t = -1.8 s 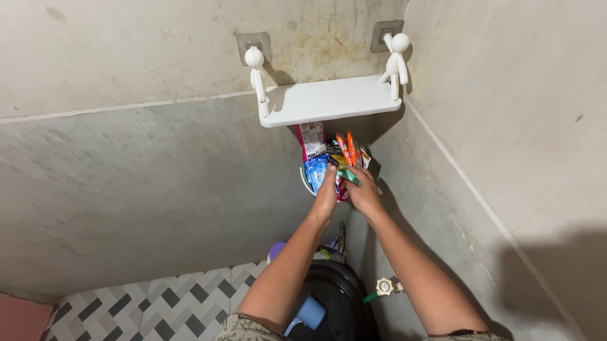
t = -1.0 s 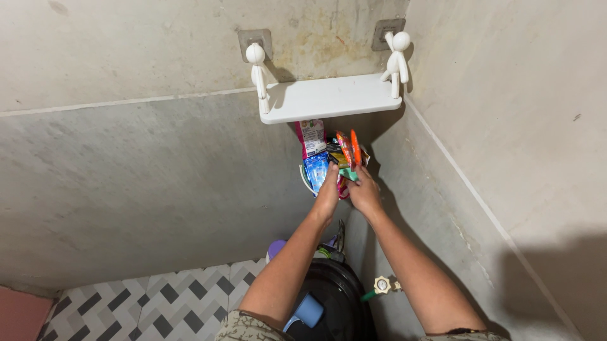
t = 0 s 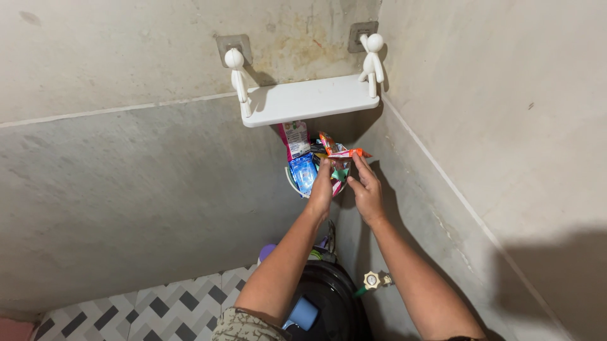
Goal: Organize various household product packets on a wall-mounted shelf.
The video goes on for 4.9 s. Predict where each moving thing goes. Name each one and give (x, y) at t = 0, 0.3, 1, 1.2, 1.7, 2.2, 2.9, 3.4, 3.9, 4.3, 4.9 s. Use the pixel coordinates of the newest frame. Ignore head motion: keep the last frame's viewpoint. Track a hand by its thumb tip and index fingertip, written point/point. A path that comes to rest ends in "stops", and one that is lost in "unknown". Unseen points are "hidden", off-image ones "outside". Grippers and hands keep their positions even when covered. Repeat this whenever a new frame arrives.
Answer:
orange and white sachet: (348, 153) (348, 155) (354, 123) (352, 103) (350, 91) stops
orange and white sachet: (327, 143) (327, 143) hidden hidden hidden hidden (330, 152) (325, 148) (331, 139) (336, 106) (340, 86)
left hand: (325, 161)/(333, 153) (320, 157)/(332, 151) (341, 141)/(338, 136) (338, 122)/(334, 112) (341, 112)/(334, 101) (333, 121)/(332, 108) (324, 167)/(322, 161) (326, 164)/(322, 157) (331, 164)/(317, 151) (335, 130)/(316, 115) (344, 108)/(327, 95)
right hand: (349, 179)/(354, 152) (357, 179)/(354, 156) (367, 150)/(369, 147) (363, 133)/(366, 125) (359, 121)/(363, 103) (362, 131)/(366, 120) (338, 169)/(340, 165) (343, 158)/(344, 157) (358, 153)/(356, 154) (363, 118)/(361, 120) (362, 100)/(370, 85)

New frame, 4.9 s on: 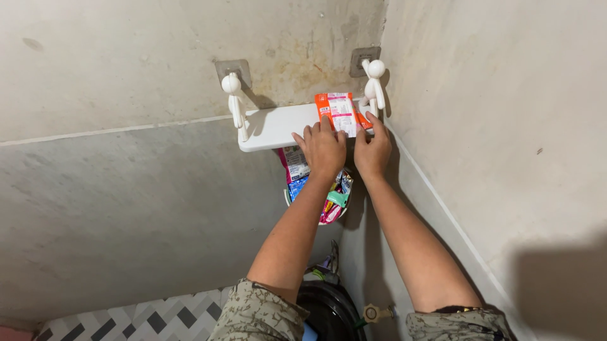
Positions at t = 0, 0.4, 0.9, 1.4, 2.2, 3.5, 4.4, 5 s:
orange and white sachet: (337, 114) (341, 108) (344, 106) (347, 104) (342, 119) stops
blue sachet: (297, 189) (297, 189) (297, 189) (297, 189) hidden (297, 197) (293, 199) (295, 204)
left hand: (342, 134)/(325, 121) (345, 133)/(326, 114) (343, 125)/(332, 115) (338, 120)/(324, 100) (308, 172)/(304, 157) (305, 214)/(302, 204) (297, 213)/(296, 204) (292, 218)/(281, 206)
right hand: (360, 126)/(369, 112) (360, 127)/(364, 112) (364, 127)/(365, 114) (364, 130)/(368, 112) (338, 178)/(337, 165) (313, 211)/(315, 200) (310, 207)/(311, 205) (308, 210)/(309, 207)

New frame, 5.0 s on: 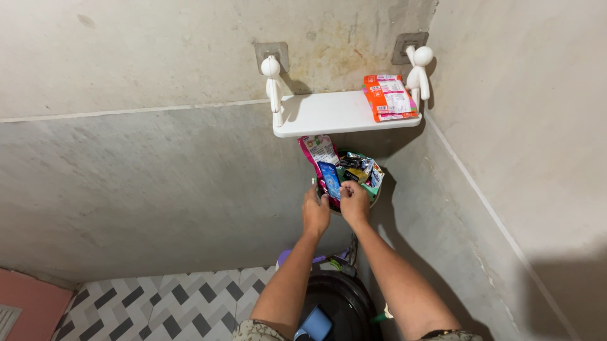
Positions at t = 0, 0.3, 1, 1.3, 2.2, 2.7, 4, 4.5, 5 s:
blue sachet: (329, 180) (327, 180) (380, 132) (396, 97) (428, 71) (425, 90) stops
pink Rinso detergent packet: (319, 152) (319, 152) (319, 152) (319, 152) (319, 152) (319, 152) (319, 152) (319, 152) (330, 164)
left hand: (324, 194)/(314, 182) (327, 196)/(314, 180) (361, 147)/(364, 149) (371, 114)/(372, 115) (400, 101)/(391, 82) (385, 109)/(378, 92) (357, 125)/(359, 112) (326, 164)/(323, 159) (323, 167)/(314, 162)
right hand: (341, 188)/(341, 185) (340, 186)/(340, 184) (386, 146)/(386, 135) (396, 131)/(402, 116) (413, 109)/(419, 87) (412, 117)/(424, 98) (403, 129)/(406, 110) (375, 159)/(376, 150) (344, 176)/(349, 160)

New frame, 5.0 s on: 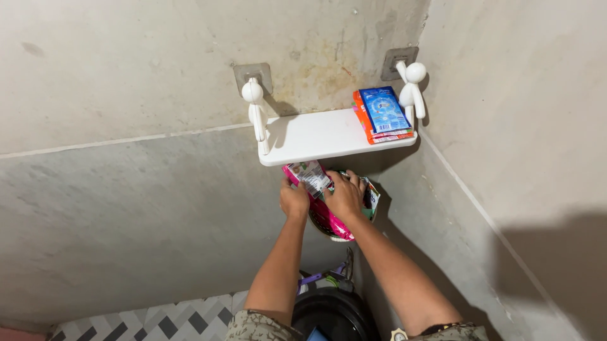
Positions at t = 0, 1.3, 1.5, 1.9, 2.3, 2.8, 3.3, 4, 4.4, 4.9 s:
pink Rinso detergent packet: (308, 178) (334, 171) (334, 154) (319, 97) (299, 84) (291, 80) (293, 88) stops
left hand: (302, 182)/(292, 177) (315, 168)/(301, 152) (313, 161)/(299, 143) (303, 118)/(280, 100) (302, 114)/(280, 98) (306, 114)/(285, 98) (306, 123)/(287, 104) (337, 188)/(331, 168) (348, 204)/(341, 190) (348, 205)/(343, 191)
right hand: (324, 190)/(328, 173) (344, 164)/(344, 162) (345, 150)/(345, 150) (332, 100)/(332, 100) (314, 90)/(314, 93) (312, 94)/(316, 75) (328, 103)/(328, 89) (360, 179)/(362, 171) (358, 203)/(364, 188) (358, 200)/(364, 188)

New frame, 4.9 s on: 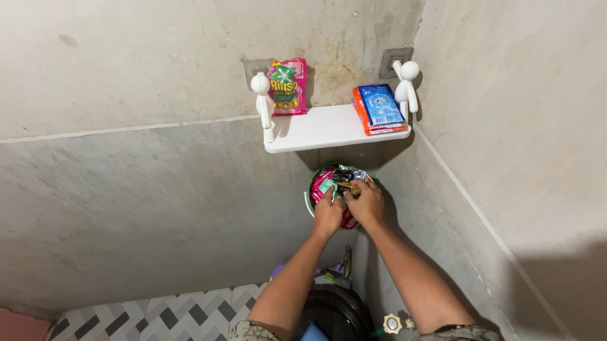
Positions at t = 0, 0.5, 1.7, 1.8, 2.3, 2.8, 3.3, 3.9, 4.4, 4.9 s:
small yellow and black box: (349, 189) (359, 168) (348, 102) stops
small black box with gold print: (342, 176) (342, 176) (342, 176) (342, 176) (342, 176) (341, 183) (351, 187) (368, 154) (357, 118) (358, 113)
left hand: (336, 197)/(333, 184) (328, 179)/(329, 166) (327, 141)/(329, 129) (330, 155)/(332, 142) (330, 187)/(328, 177) (330, 188)/(328, 177) (333, 190)/(331, 177) (350, 171)/(350, 150) (351, 132)/(336, 110) (356, 124)/(332, 95)
right hand: (346, 192)/(353, 182) (358, 178)/(373, 169) (353, 146)/(349, 140) (357, 161)/(353, 155) (344, 197)/(348, 175) (342, 191)/(348, 178) (350, 193)/(357, 181) (368, 164)/(376, 151) (359, 128)/(359, 119) (362, 122)/(359, 116)

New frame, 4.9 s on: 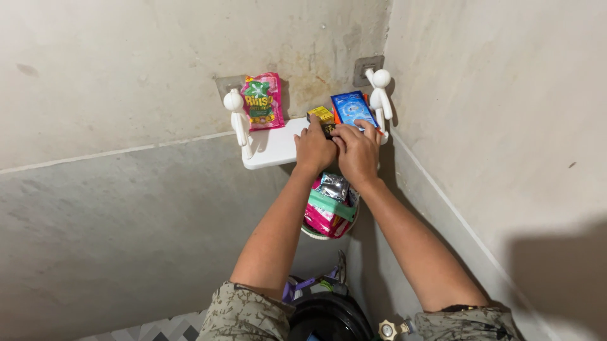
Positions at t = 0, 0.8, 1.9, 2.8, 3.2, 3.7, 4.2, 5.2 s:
long mint green packet: (330, 206) (330, 206) (328, 209) (327, 173) (311, 133) (310, 129) (311, 128) (318, 139)
left hand: (334, 139)/(310, 114) (326, 143)/(314, 121) (325, 223)/(317, 209) (337, 192)/(320, 170) (312, 148)/(300, 131) (312, 141)/(308, 131) (314, 143)/(309, 126) (329, 224)/(324, 209)
right hand: (337, 138)/(334, 133) (346, 147)/(342, 137) (345, 222)/(344, 208) (343, 191)/(346, 179) (326, 163)/(322, 148) (318, 149)/(315, 135) (328, 151)/(327, 137) (364, 215)/(366, 210)

